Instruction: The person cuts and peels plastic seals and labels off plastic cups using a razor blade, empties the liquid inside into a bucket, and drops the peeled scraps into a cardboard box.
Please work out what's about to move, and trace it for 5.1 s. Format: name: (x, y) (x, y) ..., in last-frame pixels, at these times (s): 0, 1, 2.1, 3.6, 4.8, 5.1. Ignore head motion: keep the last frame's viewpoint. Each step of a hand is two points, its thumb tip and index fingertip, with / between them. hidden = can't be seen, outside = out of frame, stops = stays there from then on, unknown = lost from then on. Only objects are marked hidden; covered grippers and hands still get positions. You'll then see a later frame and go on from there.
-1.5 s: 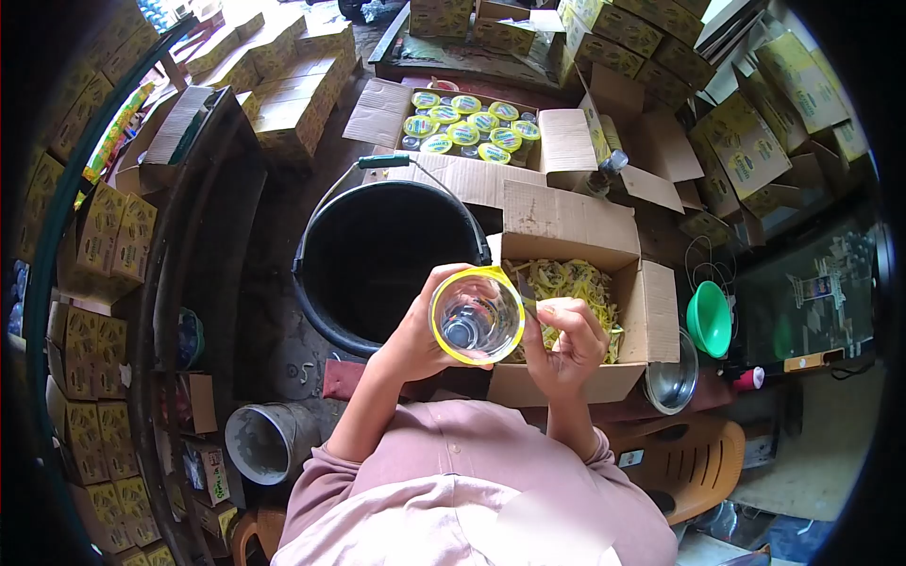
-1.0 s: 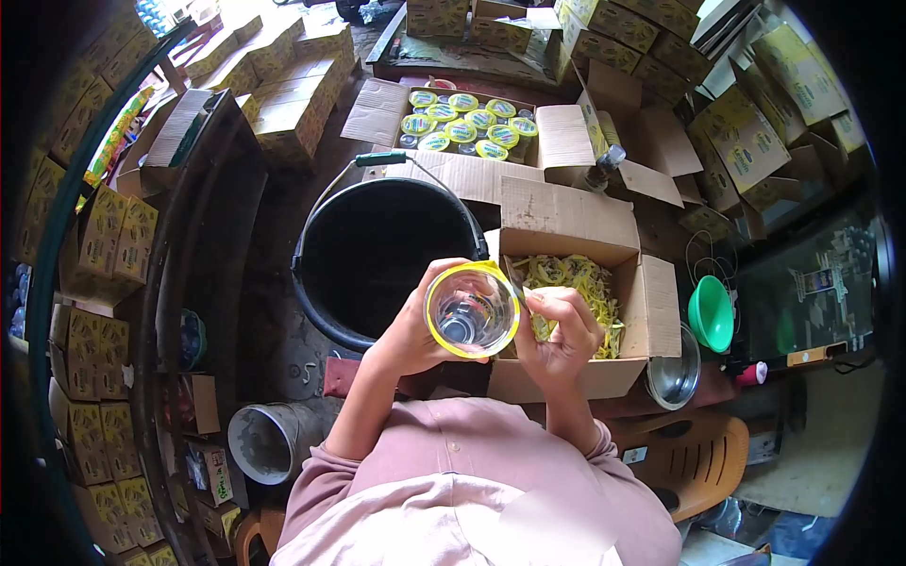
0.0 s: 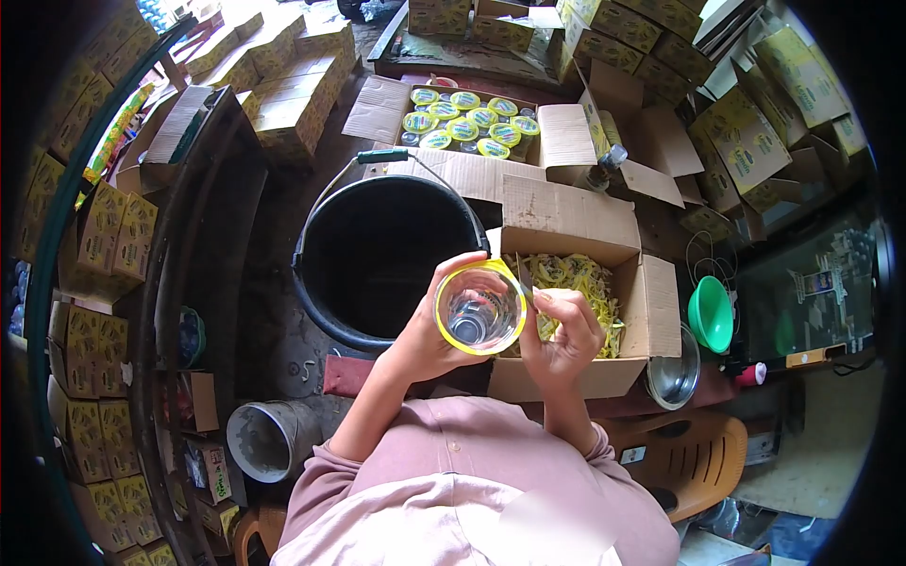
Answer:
left hand: (502, 351)/(483, 253) (485, 331)/(469, 253) (489, 349)/(479, 267) (500, 338)/(481, 258) (492, 355)/(486, 282) (493, 360)/(491, 286)

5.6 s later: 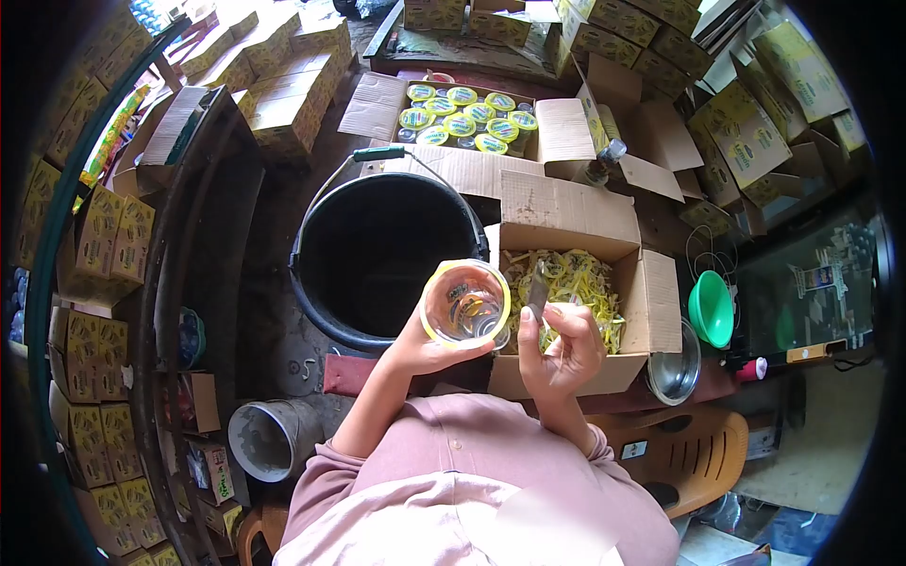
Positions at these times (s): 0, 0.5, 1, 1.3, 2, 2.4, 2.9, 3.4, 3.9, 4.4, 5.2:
clear plastic cup with yellow rim: (466, 304) (459, 309) (433, 283) (417, 282) (420, 285) (429, 290) (447, 300) (449, 299) (460, 318) stops
long metal razor blade: (538, 293) (559, 314) (529, 254) (492, 254) (479, 269) (480, 270) (504, 254) (503, 278) (503, 279) (523, 301) (518, 294)
left hand: (495, 349)/(484, 275) (460, 339)/(478, 269) (468, 318)/(440, 250) (461, 312)/(424, 246) (461, 320)/(417, 241) (469, 326)/(431, 248) (477, 339)/(450, 261) (476, 339)/(451, 260) (479, 365)/(470, 278) (490, 357)/(479, 271) (493, 353)/(479, 277)
right hand: (527, 313)/(544, 312) (570, 327)/(593, 271) (528, 276)/(536, 259) (494, 279)/(502, 260) (481, 296)/(490, 287) (481, 293)/(491, 294) (499, 279)/(509, 273) (498, 301)/(509, 299) (503, 297)/(515, 294) (522, 318)/(533, 317) (514, 318)/(528, 317)

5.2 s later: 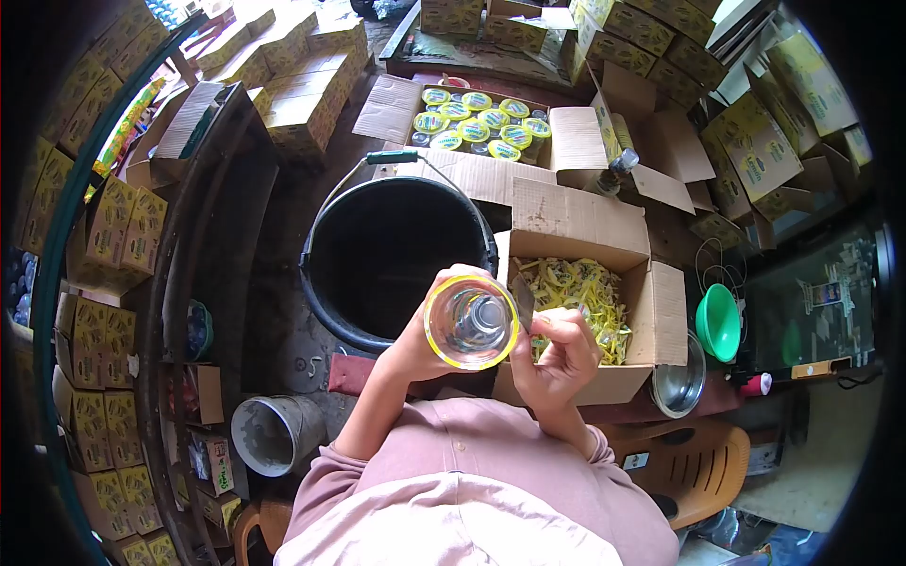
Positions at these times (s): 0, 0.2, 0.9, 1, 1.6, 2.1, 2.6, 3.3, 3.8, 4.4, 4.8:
clear plastic cup with yellow rim: (471, 321) (473, 323) (467, 318) (474, 324) (469, 324) (470, 304) (477, 314) (491, 301) (431, 285) (428, 276) (427, 272)
long metal razor blade: (524, 303) (525, 299) (514, 297) (518, 294) (515, 296) (518, 293) (521, 291) (615, 278) (590, 303) (519, 239) (518, 239)
left hand: (497, 360)/(486, 284) (497, 361)/(489, 287) (494, 360)/(474, 285) (494, 364)/(484, 287) (489, 376)/(484, 288) (492, 344)/(479, 265) (495, 358)/(493, 285) (506, 344)/(508, 267) (427, 289)/(421, 239) (440, 288)/(423, 242) (420, 271)/(416, 232)
right hand: (519, 327)/(532, 326) (518, 324)/(532, 323) (515, 315)/(526, 317) (516, 314)/(526, 316) (518, 313)/(530, 315) (517, 311)/(530, 315) (521, 310)/(531, 314) (600, 293)/(609, 293) (585, 306)/(596, 289) (513, 237)/(526, 236) (625, 287)/(629, 284)

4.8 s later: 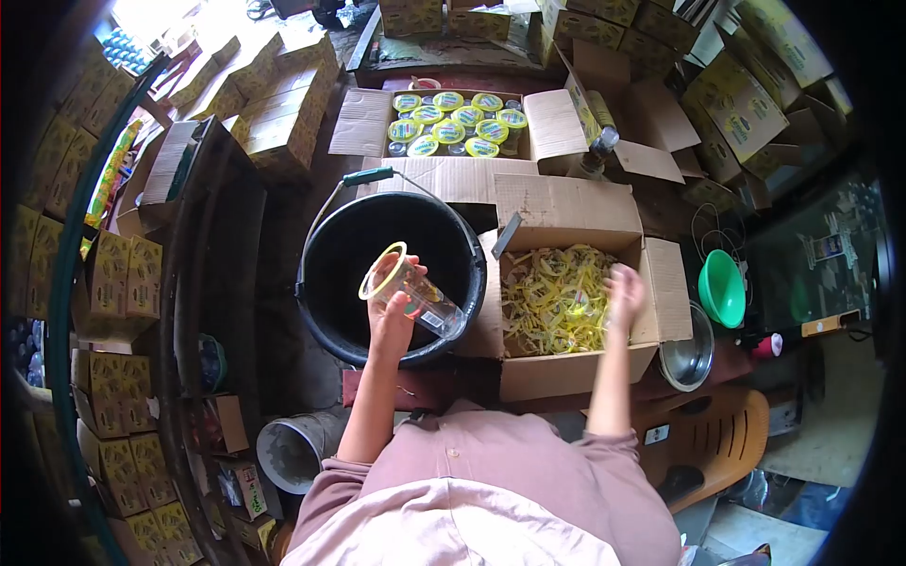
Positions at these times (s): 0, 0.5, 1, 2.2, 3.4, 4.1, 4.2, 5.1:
clear plastic cup with yellow rim: (413, 290) (403, 275) (412, 286) (422, 296) (604, 137) stops
left hand: (405, 292)/(398, 251) (362, 281)/(388, 252) (378, 302)/(398, 275) (449, 306)/(385, 293) (365, 345)/(432, 321) (410, 307)/(367, 280) (410, 305)/(370, 277) (421, 302)/(392, 279)
right hand: (619, 270)/(623, 266) (691, 336)/(686, 339) (680, 363)/(688, 347) (703, 339)/(717, 320) (607, 145)/(623, 140) (595, 141)/(620, 127) (594, 143)/(617, 130) (519, 139)/(510, 108)

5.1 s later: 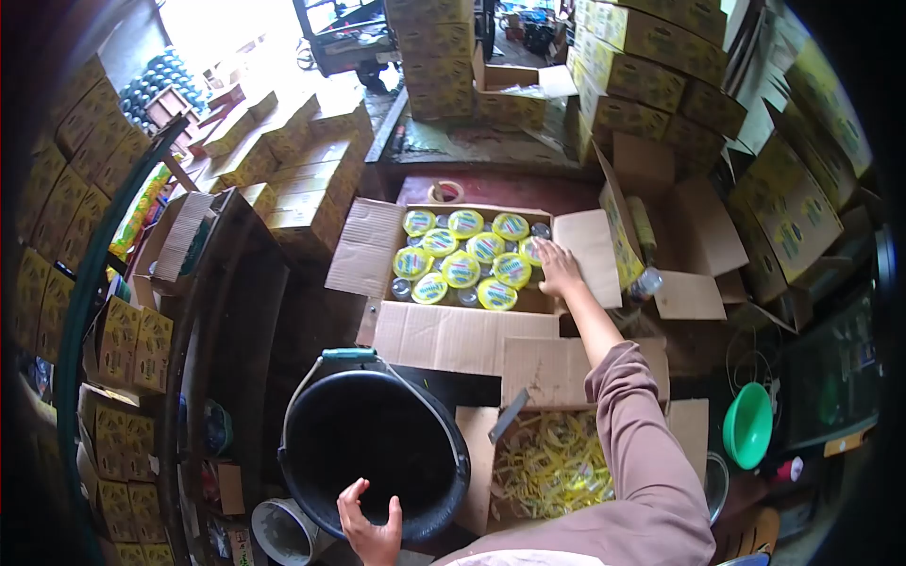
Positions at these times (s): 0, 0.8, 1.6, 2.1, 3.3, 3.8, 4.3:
sealed cup with yellow lemon lid: (532, 250) (533, 249) (568, 246) outside (338, 519) stops
sealed cup with yellow lemon lid: (511, 269) (511, 269) (511, 269) (511, 269) (532, 274) (535, 296) (530, 292)
left hand: (394, 504)/(364, 484) (391, 497)/(373, 487) (392, 509)/(358, 493) outside/(484, 556) (369, 512)/(330, 500) (360, 514)/(328, 502) (355, 507)/(324, 494)
right hand: (543, 278)/(535, 240) (544, 268)/(529, 237) (565, 279)/(571, 218) outside (536, 295)/(533, 261) (516, 311)/(537, 286) (524, 277)/(529, 278)

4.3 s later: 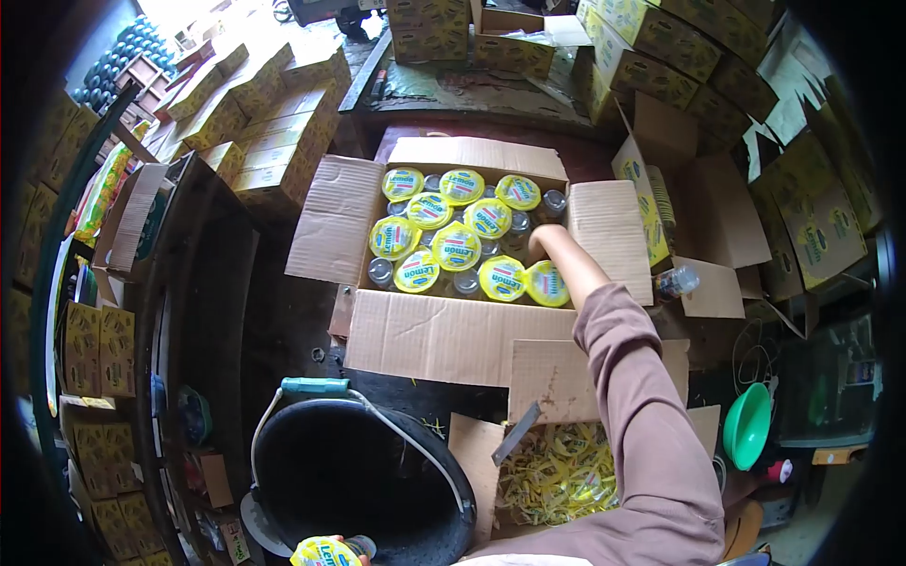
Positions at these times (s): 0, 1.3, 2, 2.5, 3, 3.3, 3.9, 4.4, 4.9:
long metal razor blade: (515, 434) (515, 434) (516, 434) (551, 492) outside outside outside outside outside
sealed cup with yellow lemon lid: (327, 555) (328, 558) (337, 546) outside (343, 559) (338, 551) (343, 549) (344, 550) (337, 543)
left hand: (345, 542)/(309, 530) (354, 547)/(319, 535) (371, 553)/(337, 539) outside/(336, 562) outside/(337, 550) (369, 560)/(323, 538) (370, 557)/(326, 537) (373, 559)/(328, 538) (366, 549)/(315, 532)
right hand: (532, 254)/(536, 254) (554, 225)/(558, 232) (514, 432)/(516, 438) (541, 501)/(549, 489) outside outside outside outside outside

